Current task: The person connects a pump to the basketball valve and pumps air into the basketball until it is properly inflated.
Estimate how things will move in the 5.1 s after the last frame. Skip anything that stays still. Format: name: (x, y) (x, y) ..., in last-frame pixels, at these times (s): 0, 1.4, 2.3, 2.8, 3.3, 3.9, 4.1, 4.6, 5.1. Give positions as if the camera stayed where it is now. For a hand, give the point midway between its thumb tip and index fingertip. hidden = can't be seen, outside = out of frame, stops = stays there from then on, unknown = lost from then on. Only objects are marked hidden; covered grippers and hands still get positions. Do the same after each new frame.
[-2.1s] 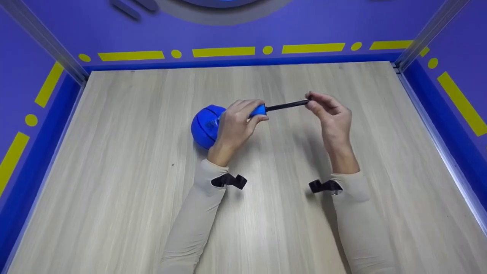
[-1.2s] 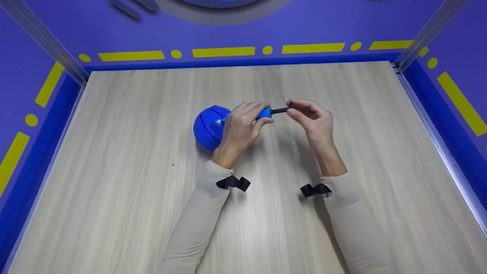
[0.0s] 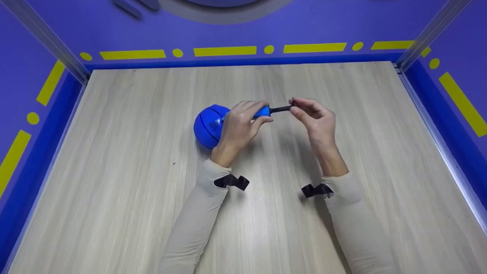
right hand: (296, 108) (312, 101) (292, 110) (305, 104) (288, 110) (305, 104) (288, 111) (296, 108) (303, 106)

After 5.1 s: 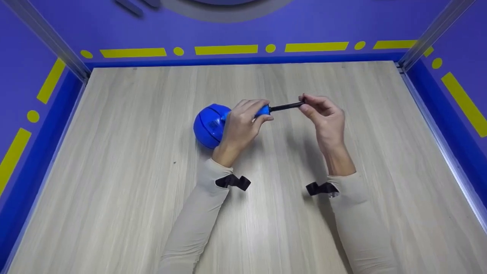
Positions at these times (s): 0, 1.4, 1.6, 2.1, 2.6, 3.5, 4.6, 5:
small blue basketball: (214, 126) (217, 126) (217, 127) (225, 127) (225, 129) (227, 129) stops
blue hand pump with black plunger: (257, 113) (257, 118) (259, 117) (265, 114) (267, 116) (270, 121) (274, 118) (274, 115)
left hand: (274, 112) (278, 117) (277, 117) (257, 118) (259, 121) (262, 124) (252, 122) (251, 120)
right hand: (304, 105) (281, 115) (284, 114) (292, 112) (289, 113) (279, 125) (283, 121) (282, 118)

